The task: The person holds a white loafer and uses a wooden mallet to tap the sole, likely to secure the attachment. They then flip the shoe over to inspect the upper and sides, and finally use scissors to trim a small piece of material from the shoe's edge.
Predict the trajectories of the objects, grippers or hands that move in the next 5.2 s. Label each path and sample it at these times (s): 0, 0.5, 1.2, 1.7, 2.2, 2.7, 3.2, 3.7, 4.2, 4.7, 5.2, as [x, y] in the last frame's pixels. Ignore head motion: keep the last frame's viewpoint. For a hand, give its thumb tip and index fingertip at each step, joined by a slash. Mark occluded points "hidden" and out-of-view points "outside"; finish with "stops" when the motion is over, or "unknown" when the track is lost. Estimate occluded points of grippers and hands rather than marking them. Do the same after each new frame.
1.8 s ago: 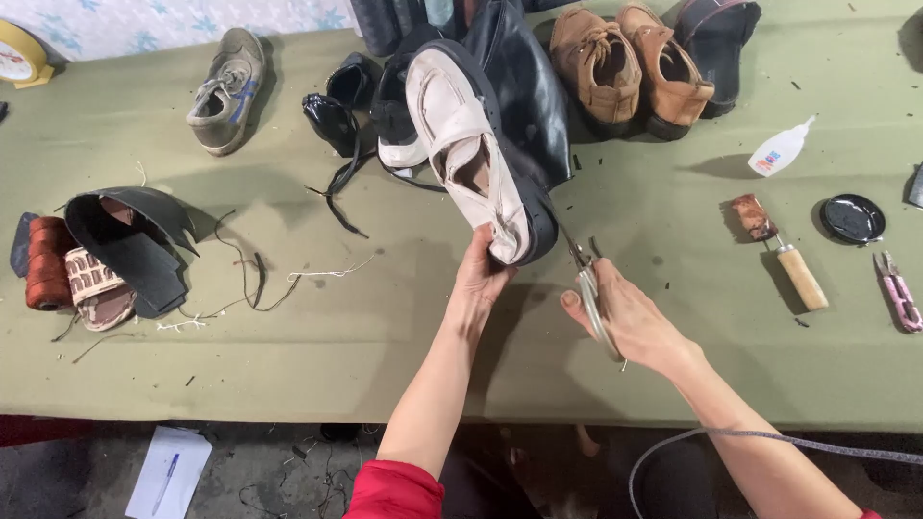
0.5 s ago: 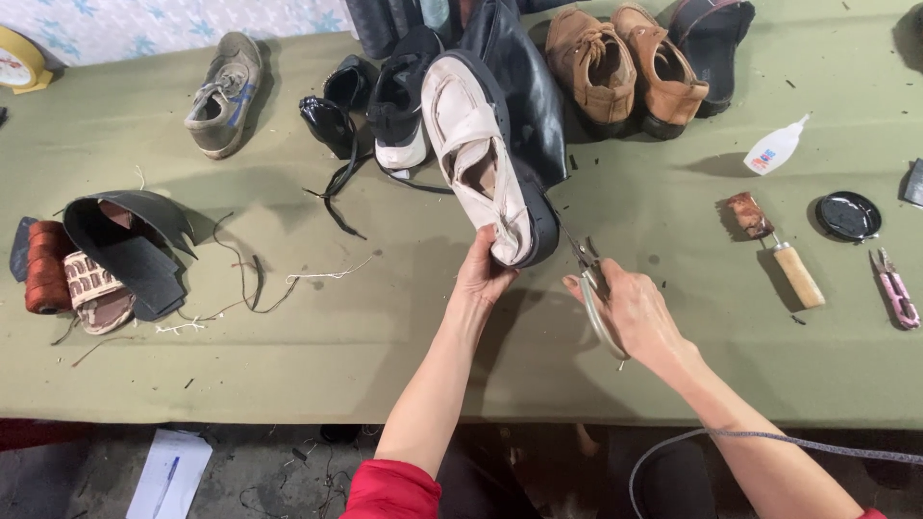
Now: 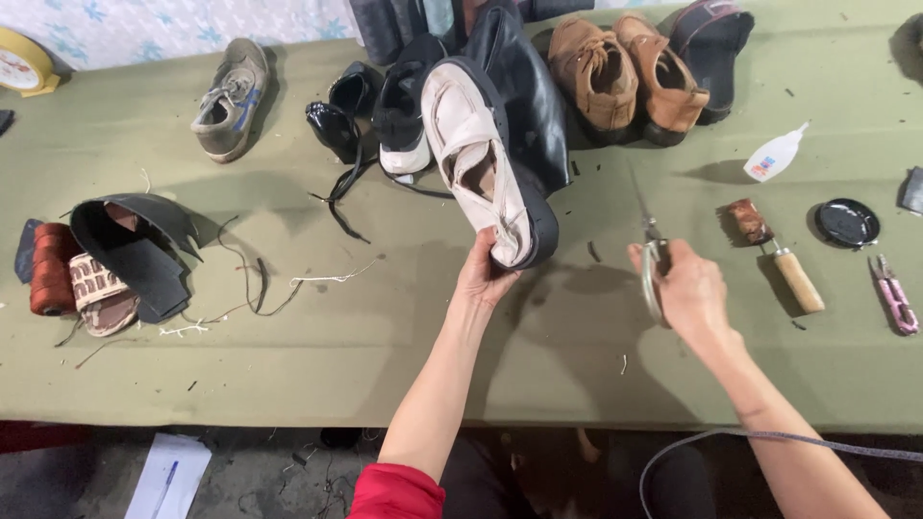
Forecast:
white loafer with black sole: [487, 161] [514, 157] [585, 183] [602, 178] [597, 186] [578, 214] [576, 207] [586, 202] [592, 187] [606, 178] [606, 180]
large metal scissors: [653, 248] [684, 238] stops
left hand: [501, 226]/[507, 224] [538, 244]/[532, 232] [576, 248]/[556, 227] [571, 265]/[547, 220] [544, 241]/[557, 224] [539, 254]/[542, 246] [528, 245]/[537, 238] [533, 258]/[540, 261] [566, 287]/[538, 293] stops
right hand: [627, 255]/[661, 274] [632, 235]/[625, 218] [572, 269]/[573, 234] [584, 252]/[579, 233] [608, 229]/[586, 232] [606, 240]/[577, 249] [595, 238]/[571, 248] [596, 233]/[567, 244] [582, 243]/[561, 246] [592, 246]/[580, 244] [592, 243]/[578, 240]

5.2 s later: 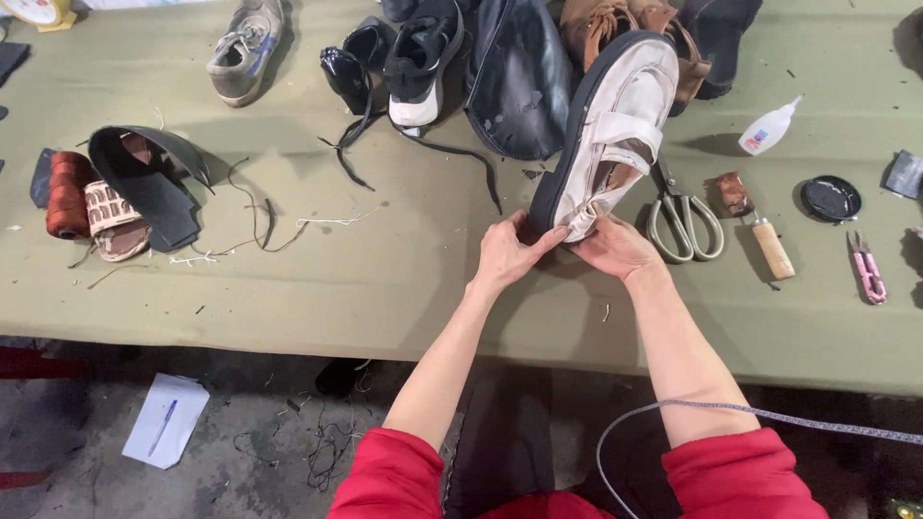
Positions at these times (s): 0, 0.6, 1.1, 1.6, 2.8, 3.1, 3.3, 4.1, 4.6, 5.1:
white loafer with black sole: [607, 137] [609, 139] [609, 136] [604, 115] [596, 114] [597, 114] [602, 117] [601, 122] [556, 108] [572, 106]
left hand: [567, 231]/[534, 241] [572, 229]/[540, 240] [569, 231]/[537, 240] [577, 174]/[556, 172] [552, 166]/[542, 176] [552, 164]/[544, 173] [553, 169]/[535, 172] [553, 173]/[538, 175] [518, 169]/[528, 183] [530, 165]/[537, 177]
right hand: [589, 200]/[577, 198] [590, 204]/[577, 203] [590, 206]/[580, 203] [578, 192]/[571, 183] [575, 185]/[579, 187] [575, 185]/[578, 188] [578, 188]/[570, 193] [574, 193]/[571, 193] [556, 197]/[570, 199] [568, 196]/[576, 198]

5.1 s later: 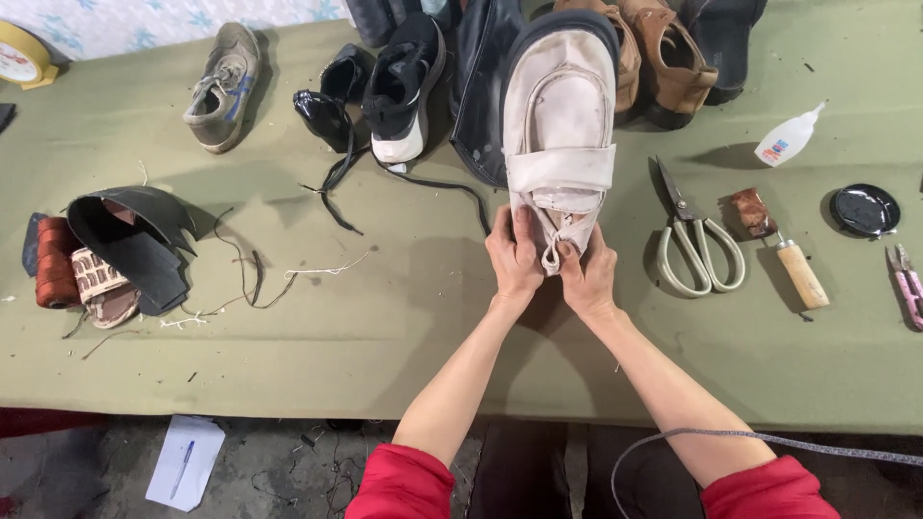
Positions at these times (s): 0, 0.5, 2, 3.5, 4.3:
white loafer with black sole: [561, 140] [498, 146] [563, 155] [562, 189] [559, 177]
left hand: [518, 209]/[528, 218] [490, 188]/[517, 205] [547, 217]/[541, 218] [476, 198]/[483, 205] [486, 206]/[474, 189]
right hand: [564, 239]/[574, 235] [597, 234]/[559, 233] [607, 203]/[574, 194] [636, 197]/[607, 195] [619, 198]/[608, 204]

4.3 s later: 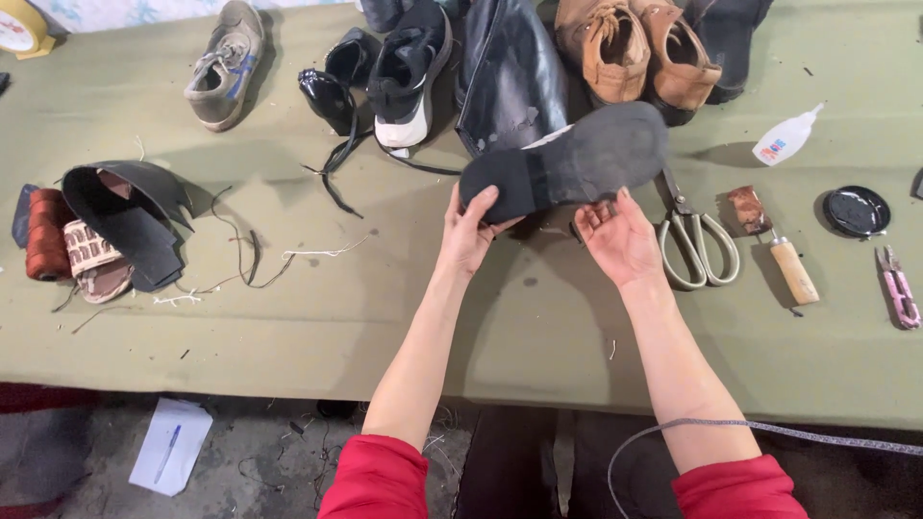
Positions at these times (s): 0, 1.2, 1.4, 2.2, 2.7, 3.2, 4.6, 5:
white loafer with black sole: [565, 166] [578, 247] [574, 247] [569, 233] [544, 243] [550, 237] stops
large metal scissors: [688, 222] [701, 248] [669, 248] [686, 212] stops
wooden-handled awl: [792, 267] [792, 267] [792, 267] [809, 265] [728, 296] [694, 291] [576, 158] [702, 116]
small reddish-brown block: [748, 211] [748, 211] [748, 211] [748, 211] [812, 247] [792, 229] stops
left hand: [492, 191]/[481, 175] [483, 178]/[509, 193] [482, 178]/[506, 189] [512, 201]/[505, 183] [497, 188]/[501, 194] [527, 224]/[498, 178] [532, 226]/[504, 160] [530, 223]/[512, 157]
right hand: [623, 189]/[612, 195] [725, 295]/[716, 295] [705, 292]/[698, 260] [811, 288]/[824, 286] [788, 295]/[772, 248] [764, 286]/[751, 283] [635, 169]/[627, 199] [664, 140]/[677, 170]

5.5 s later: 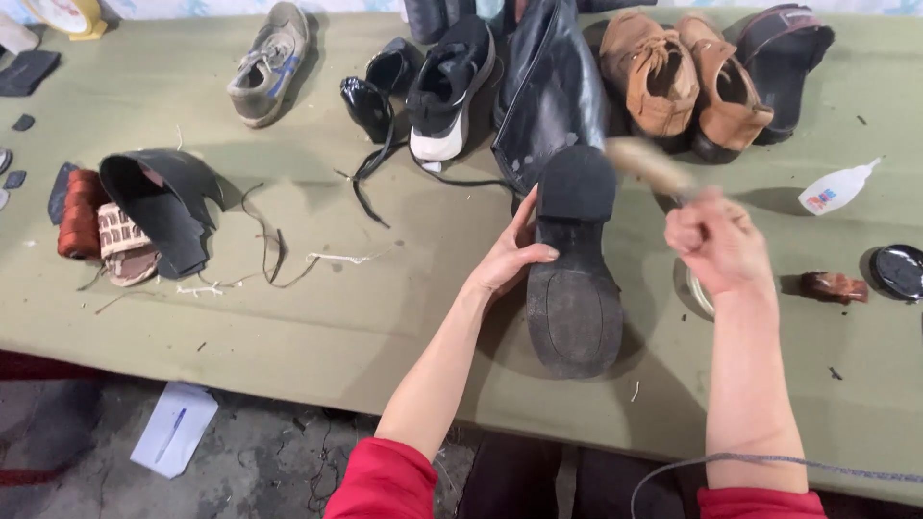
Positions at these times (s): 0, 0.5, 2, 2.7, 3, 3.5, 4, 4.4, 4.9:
wooden-handled awl: [653, 170] [595, 209] [632, 165] [674, 159] [678, 172] [593, 192] [601, 200] [604, 191] [637, 177]
right hand: [683, 208]/[708, 233] [651, 213]/[647, 247] [687, 194]/[665, 214] [685, 188]/[687, 235] [693, 201]/[691, 241] [656, 205]/[647, 228] [649, 227]/[651, 241] [666, 212]/[660, 231] [663, 219]/[665, 231]

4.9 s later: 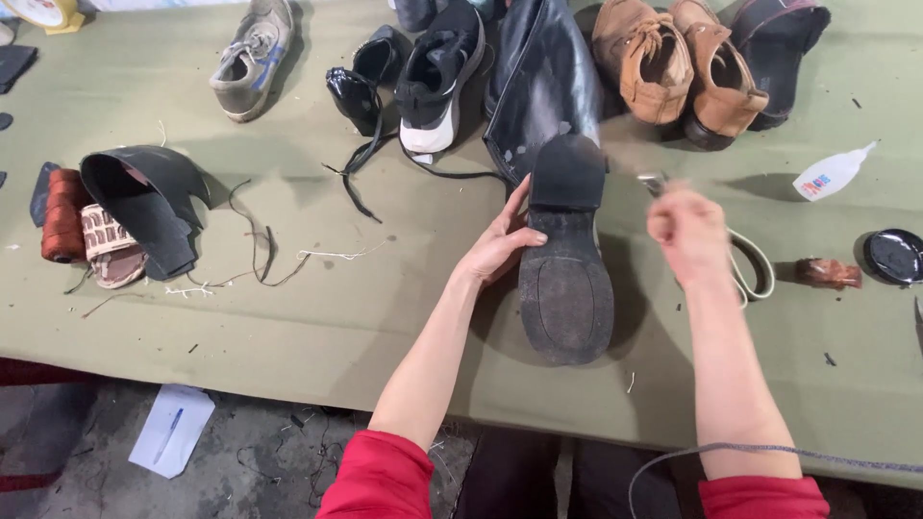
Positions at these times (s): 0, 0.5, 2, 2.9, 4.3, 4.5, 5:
wooden-handled awl: [630, 164] [704, 152] [698, 176] [691, 193] [588, 157] [575, 171] [689, 169]
right hand: [657, 207]/[659, 218] [710, 176]/[685, 202] [674, 206]/[675, 226] [681, 196]/[673, 226] [653, 173]/[638, 202] [632, 183]/[622, 210] [672, 187]/[667, 225]

